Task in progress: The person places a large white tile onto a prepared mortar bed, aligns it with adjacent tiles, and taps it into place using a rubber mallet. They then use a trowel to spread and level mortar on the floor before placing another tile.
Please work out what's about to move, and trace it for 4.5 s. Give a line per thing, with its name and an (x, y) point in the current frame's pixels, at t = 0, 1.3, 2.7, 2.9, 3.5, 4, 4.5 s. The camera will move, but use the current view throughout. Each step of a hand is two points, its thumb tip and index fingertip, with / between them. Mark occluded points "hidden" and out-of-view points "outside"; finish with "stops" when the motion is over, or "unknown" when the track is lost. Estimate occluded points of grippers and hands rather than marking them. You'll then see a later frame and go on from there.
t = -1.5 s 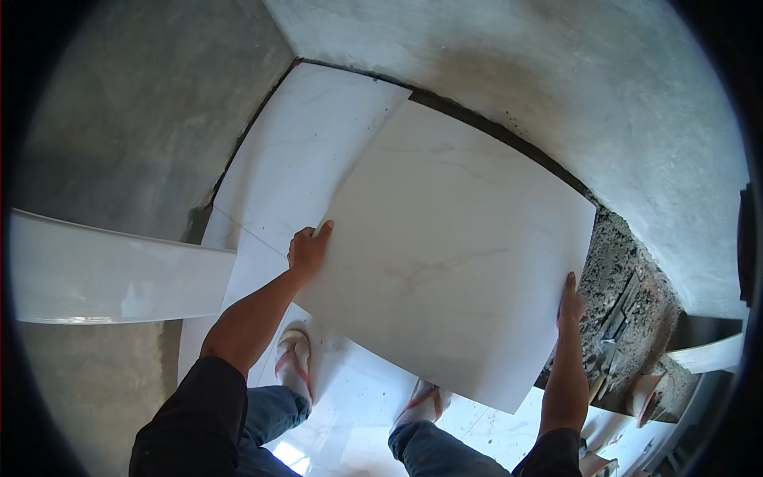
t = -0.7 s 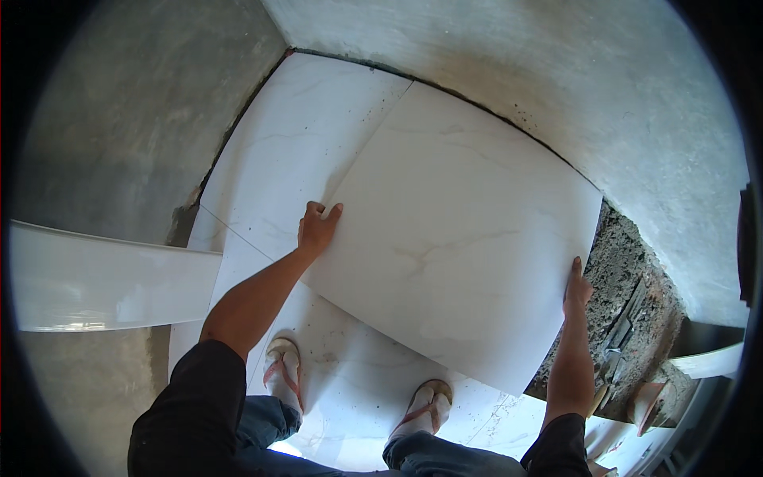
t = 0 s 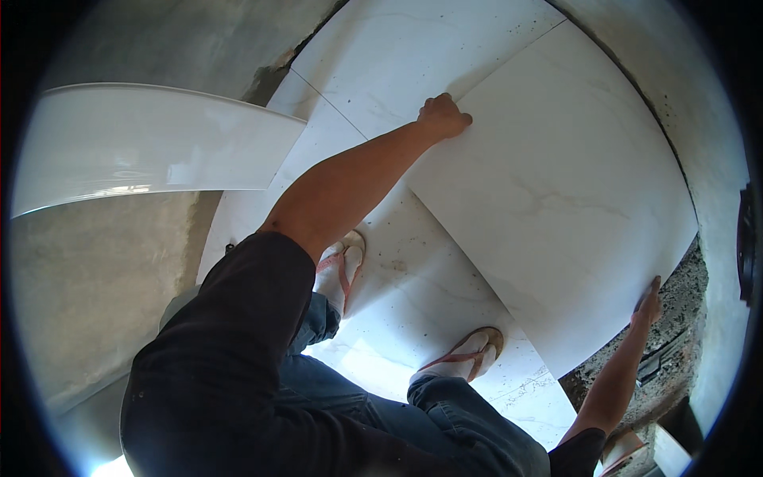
large white marble-look tile: (566, 200) (559, 197) (559, 180) (546, 178) (550, 183) stops
left hand: (469, 119)/(446, 114) (428, 199)/(420, 206) (414, 150)/(406, 138) (418, 149)/(404, 135) (403, 136)/(397, 135) stops
right hand: (658, 275)/(649, 290) (663, 278)/(646, 286) (618, 312)/(612, 319) (615, 317)/(602, 327) (613, 316)/(600, 327) stops

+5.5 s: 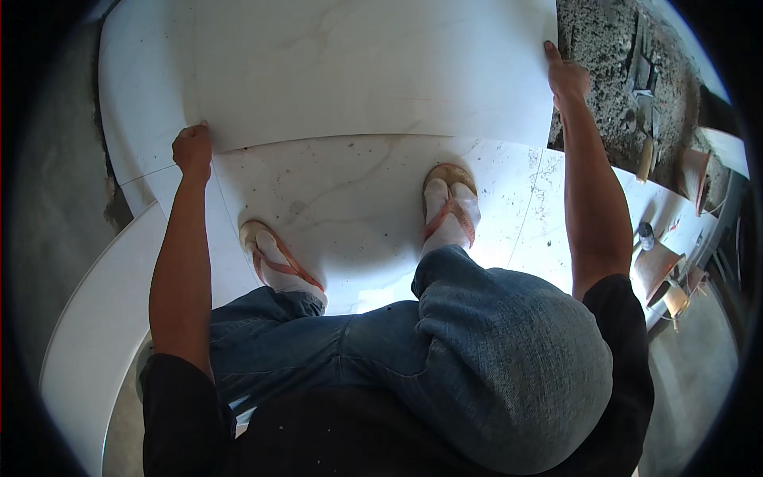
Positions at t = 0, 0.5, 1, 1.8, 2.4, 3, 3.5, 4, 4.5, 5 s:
large white marble-look tile: (367, 36) (366, 20) outside outside stops
rubber mallet with wooden handle: (641, 242) (641, 242) (641, 242) (641, 242) (641, 242) (641, 242) (619, 248) (642, 174) (504, 116) (430, 84)
left hand: (204, 121)/(202, 129) (220, 112)/(211, 116) (240, 77)/(207, 72) (252, 86)/(217, 79) (240, 91)/(203, 79) (225, 96)/(196, 105) (236, 128)/(200, 139) (296, 142)/(260, 89) (323, 139)/(293, 87) (337, 99)/(303, 68)
right hand: (542, 41)/(554, 68) (550, 47)/(563, 63) (576, 27)/(600, 11) outside (561, 4)/(590, 15) (494, 320)/(478, 311) (592, 255)/(598, 250) (617, 189)/(609, 194) (520, 152)/(537, 161) (474, 111)/(493, 112)

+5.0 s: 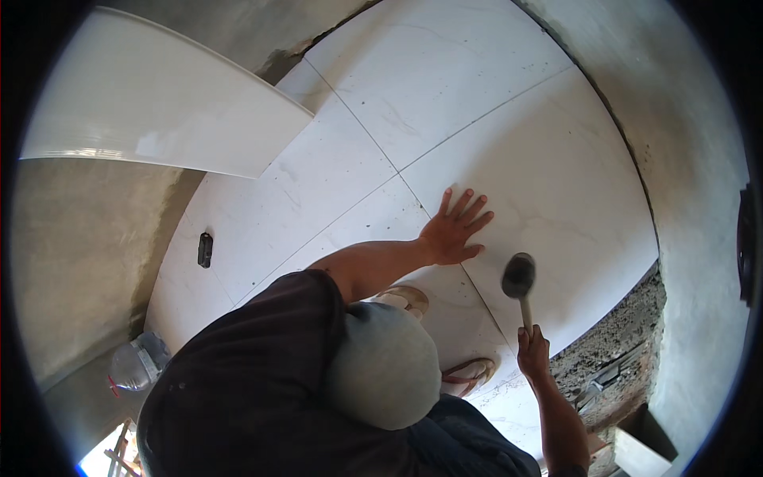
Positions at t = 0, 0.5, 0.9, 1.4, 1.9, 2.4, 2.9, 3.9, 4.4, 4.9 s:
rubber mallet with wooden handle: (523, 299) (523, 287) (511, 285) (544, 254) (562, 245) (555, 249) (543, 212) (541, 183) (564, 192) (580, 195)
left hand: (482, 250)/(490, 212) (482, 246)/(490, 213) (488, 222)/(489, 186) (489, 221)/(491, 186) (500, 218)/(495, 182) (525, 170)/(519, 135) (520, 163)/(510, 127) (510, 155)/(506, 121) (509, 159)/(505, 123) (425, 86)/(391, 66)
right hand: (522, 330)/(527, 338) (514, 318)/(510, 331) (497, 308)/(487, 329) (532, 285)/(504, 299) (541, 278)/(513, 293) (534, 271)/(509, 288) (535, 246)/(511, 265) (530, 207)/(511, 233) (544, 224)/(517, 239) (559, 213)/(541, 232)

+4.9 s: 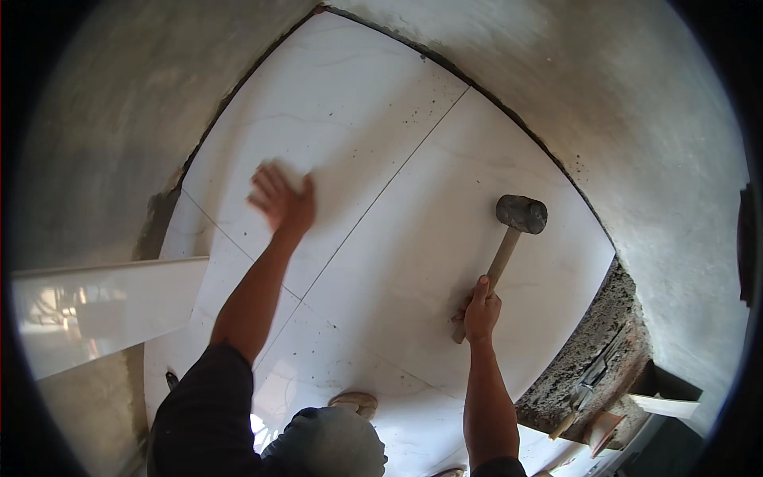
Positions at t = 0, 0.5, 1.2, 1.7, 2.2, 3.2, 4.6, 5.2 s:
rubber mallet with wooden handle: (505, 247) (503, 249) (503, 248) (489, 265) (454, 277) (447, 306) (499, 340) (508, 337)
left hand: (307, 177)/(268, 166) (457, 123)/(455, 98) (407, 228)/(389, 192) (412, 233)/(393, 195) unknown
right hand: (485, 275)/(471, 298) (478, 279)/(466, 303) (481, 285)/(464, 302) (465, 307)/(449, 319) (447, 316)/(439, 328) (443, 347)/(431, 363) (476, 370)/(456, 377) (486, 367)/(465, 374)

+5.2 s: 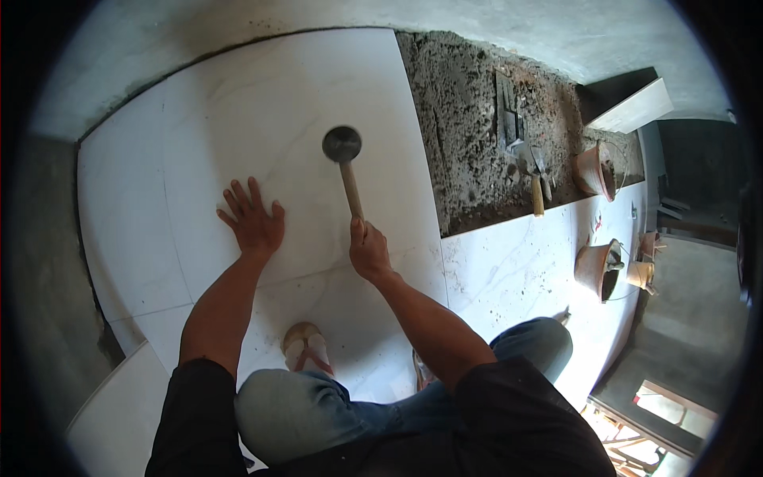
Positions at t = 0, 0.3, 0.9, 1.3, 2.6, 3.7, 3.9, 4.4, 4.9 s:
rubber mallet with wooden handle: (348, 174) (336, 139) (339, 119) (317, 112) (258, 117) (290, 138) (287, 132) (296, 143) (308, 131)
left hand: (274, 203)/(249, 179) (273, 177)/(247, 154) (270, 145)/(244, 125) (269, 144)/(243, 127) unknown
right hand: (354, 213)/(355, 237) (351, 181)/(347, 206) (345, 168)/(345, 189) (331, 166)/(338, 182) (276, 166)/(290, 182) (301, 184)/(314, 202) (298, 182)/(310, 201) (315, 184)/(325, 201) (318, 184)/(330, 207)

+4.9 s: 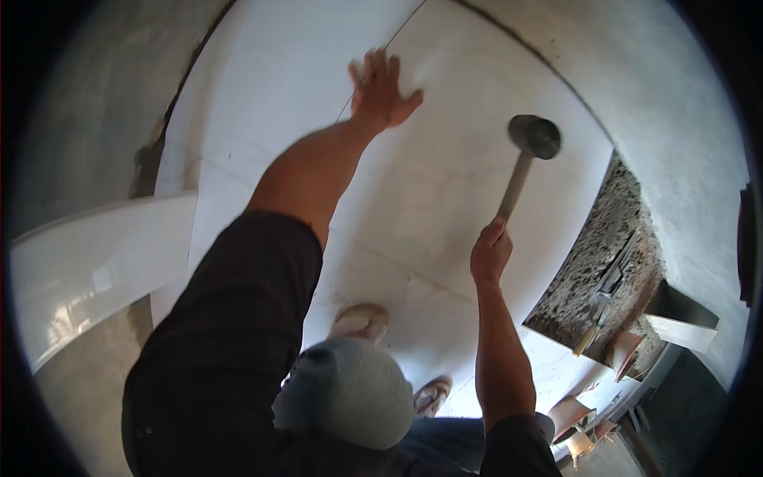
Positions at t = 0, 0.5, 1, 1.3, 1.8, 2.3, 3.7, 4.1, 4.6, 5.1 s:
rubber mallet with wooden handle: (521, 169) (507, 179) (521, 191) (523, 210) (514, 208) (535, 212) (526, 214) (530, 222) (541, 224) (546, 209)
left hand: (418, 92)/(392, 56) (422, 89)/(391, 53) (399, 184)/(369, 149) (400, 203)/(374, 168) (451, 270)/(456, 231) (444, 294)/(471, 266) (425, 279)/(451, 253) (430, 277)/(460, 256) (423, 282)/(465, 253) (426, 290)/(461, 237)
right hand: (494, 216)/(480, 237) (496, 222)/(480, 241) (499, 238)/(481, 259) (501, 244)/(481, 263) (504, 249)/(485, 271) (505, 258)/(491, 266) (507, 252)/(485, 261) (510, 257)/(494, 264) (541, 272)/(529, 278) (542, 251)/(530, 260)

